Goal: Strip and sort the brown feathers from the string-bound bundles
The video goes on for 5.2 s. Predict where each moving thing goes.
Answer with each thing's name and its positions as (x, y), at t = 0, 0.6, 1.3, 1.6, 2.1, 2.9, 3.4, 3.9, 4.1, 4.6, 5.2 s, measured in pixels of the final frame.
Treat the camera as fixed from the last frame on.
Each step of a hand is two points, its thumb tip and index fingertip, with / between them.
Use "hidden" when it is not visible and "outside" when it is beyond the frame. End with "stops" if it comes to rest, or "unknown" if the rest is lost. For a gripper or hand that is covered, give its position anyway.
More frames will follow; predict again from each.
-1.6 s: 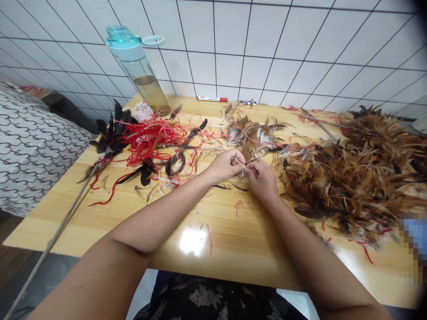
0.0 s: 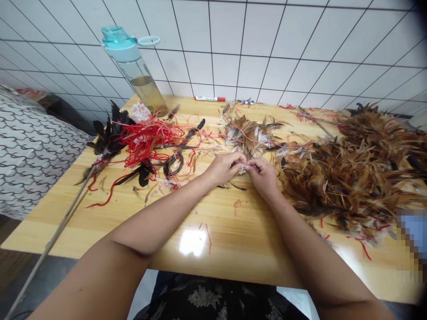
right hand: (247, 166)/(244, 167) (252, 165)/(248, 168) (254, 165)/(251, 167) (254, 165)/(251, 167) (254, 164)/(251, 167) (253, 165)/(251, 167) (257, 165)/(252, 167) (255, 165)/(253, 165) (252, 168)/(253, 165) (252, 170)/(253, 171) (249, 171)/(252, 171)

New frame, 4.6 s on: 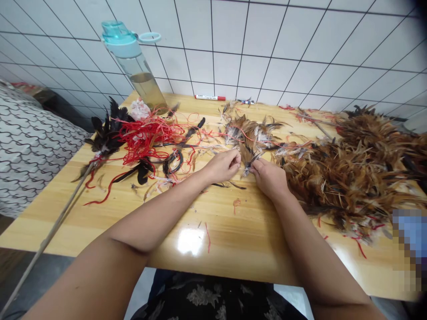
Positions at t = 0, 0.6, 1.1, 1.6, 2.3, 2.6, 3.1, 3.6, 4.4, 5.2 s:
small bunch of brown feathers: (247, 163) (246, 163) (246, 162) (246, 163) (247, 162) (247, 162) (249, 163) (251, 161) (245, 155) (259, 160)
left hand: (238, 166)/(239, 164) (240, 168)/(239, 170) (240, 168)/(239, 170) (239, 166)/(239, 168) (241, 166)/(240, 169) (241, 168)/(240, 171) (243, 169)/(240, 174) (250, 161)/(245, 172) (247, 159)/(239, 160) (248, 172)/(247, 169)
right hand: (251, 169)/(252, 170) (249, 170)/(251, 170) (254, 169)/(252, 171) (250, 169)/(252, 165) (251, 167)/(252, 169) (253, 168)/(251, 170) (253, 166)/(252, 168) (259, 164)/(258, 167) (243, 168)/(239, 170) (254, 161)/(255, 166)

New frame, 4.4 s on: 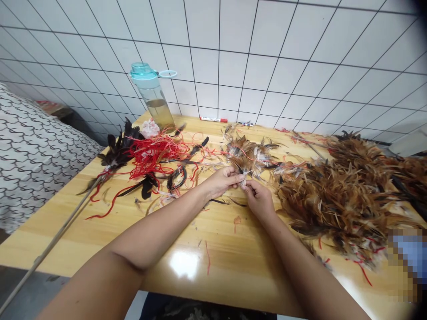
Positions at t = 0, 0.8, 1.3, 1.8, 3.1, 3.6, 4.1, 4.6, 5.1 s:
small bunch of brown feathers: (245, 173) (258, 178) (274, 179) (263, 179) (264, 175) (356, 181) (364, 215) (370, 238) (371, 238)
left hand: (247, 177)/(240, 178) (248, 189)/(247, 187) (236, 170)/(237, 168) (254, 190)/(251, 193) (251, 182)/(244, 181) (249, 182)/(242, 181) (248, 186)/(243, 184) (250, 189)/(243, 186) (251, 190)/(244, 188)
right hand: (243, 186)/(240, 187) (254, 179)/(254, 183) (283, 169)/(281, 182) (268, 173)/(269, 185) (261, 176)/(263, 180) (349, 183)/(348, 183) unknown

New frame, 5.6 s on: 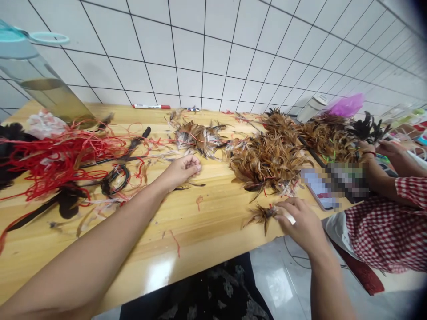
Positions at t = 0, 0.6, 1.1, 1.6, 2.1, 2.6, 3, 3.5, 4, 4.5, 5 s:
small brown feather tuft: (265, 214) (261, 179) hidden hidden hidden hidden hidden hidden hidden hidden hidden
left hand: (205, 168)/(199, 167) (202, 167)/(198, 167) (192, 158)/(189, 159) (170, 149)/(175, 146) (176, 144)/(183, 134) (189, 146)/(192, 146) (150, 98)/(148, 98) (172, 144)/(173, 136) (175, 107)/(175, 108) (180, 155)/(186, 153) (159, 167)/(162, 165)
right hand: (278, 212)/(277, 204) (262, 183)/(265, 185) (244, 171)/(250, 176) (212, 143)/(210, 142) (217, 146)/(215, 139) (217, 147)/(215, 138) (218, 146)/(217, 136) (214, 147)/(212, 139) (213, 148)/(211, 139) (216, 145)/(214, 135) (210, 151)/(207, 151)

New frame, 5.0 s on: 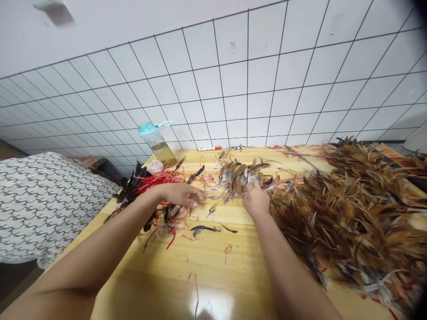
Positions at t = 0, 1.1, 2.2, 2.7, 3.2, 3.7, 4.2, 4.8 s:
left hand: (197, 207)/(202, 203) (219, 171)/(215, 176) (226, 171)/(223, 176) (232, 177)/(231, 178) (236, 186)/(236, 188) (234, 183)/(234, 185) (230, 184)/(233, 185) (226, 179)/(231, 181)
right hand: (248, 192)/(246, 191) (249, 187)/(247, 179) (237, 189)/(236, 181) (236, 185)/(235, 189) unknown

